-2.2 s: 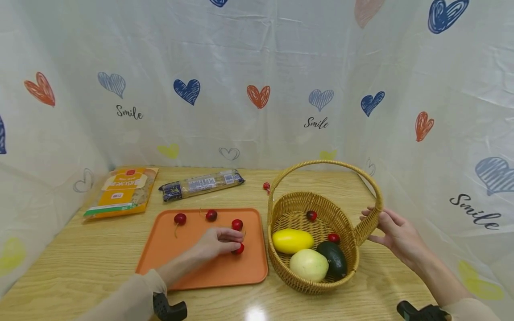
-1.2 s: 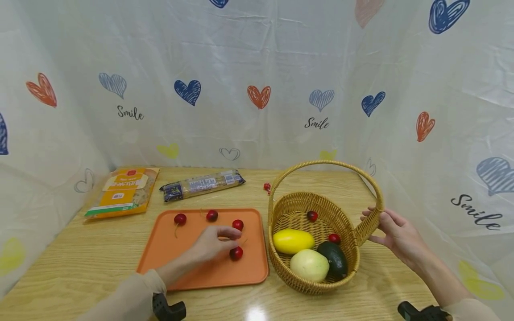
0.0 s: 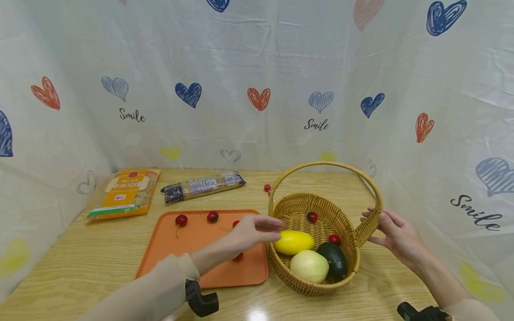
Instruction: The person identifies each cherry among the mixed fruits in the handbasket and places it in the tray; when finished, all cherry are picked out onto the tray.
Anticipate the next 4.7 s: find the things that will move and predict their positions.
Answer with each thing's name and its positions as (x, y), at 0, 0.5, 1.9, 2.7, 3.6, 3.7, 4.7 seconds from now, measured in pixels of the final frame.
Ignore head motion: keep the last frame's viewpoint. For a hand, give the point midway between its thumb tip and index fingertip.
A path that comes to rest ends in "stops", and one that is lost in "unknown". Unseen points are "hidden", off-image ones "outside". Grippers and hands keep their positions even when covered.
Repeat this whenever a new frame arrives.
red cherry: (312, 218) (312, 218) (312, 218) (316, 222) (323, 219) (323, 219) (314, 232)
left hand: (280, 232) (309, 225) (312, 203) (318, 225) (325, 221) (324, 221) (314, 232)

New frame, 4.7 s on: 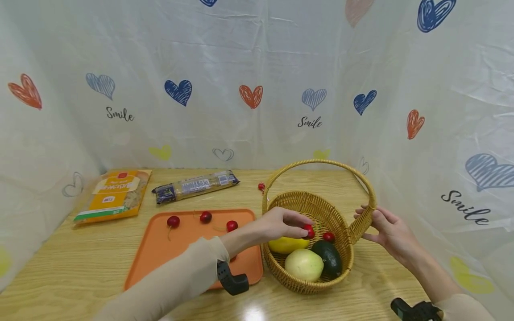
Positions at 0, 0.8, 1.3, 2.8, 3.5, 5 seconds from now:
red cherry: (308, 231) (243, 219) (212, 225) (202, 250) stops
left hand: (309, 231) (240, 218) (210, 224) (201, 252) (233, 237) (332, 223)

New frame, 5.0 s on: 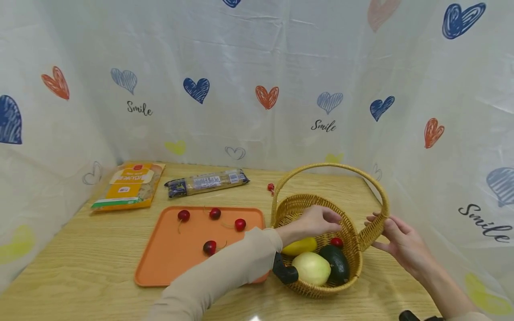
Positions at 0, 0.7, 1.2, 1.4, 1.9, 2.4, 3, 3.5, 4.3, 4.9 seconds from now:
red cherry: (337, 243) (337, 243) hidden hidden hidden (345, 242) (342, 234) (331, 236) (283, 233) (196, 214)
left hand: (341, 228) (344, 236) (343, 244) (344, 247) (343, 248) (348, 244) (345, 237) (333, 237) (282, 232) (194, 211)

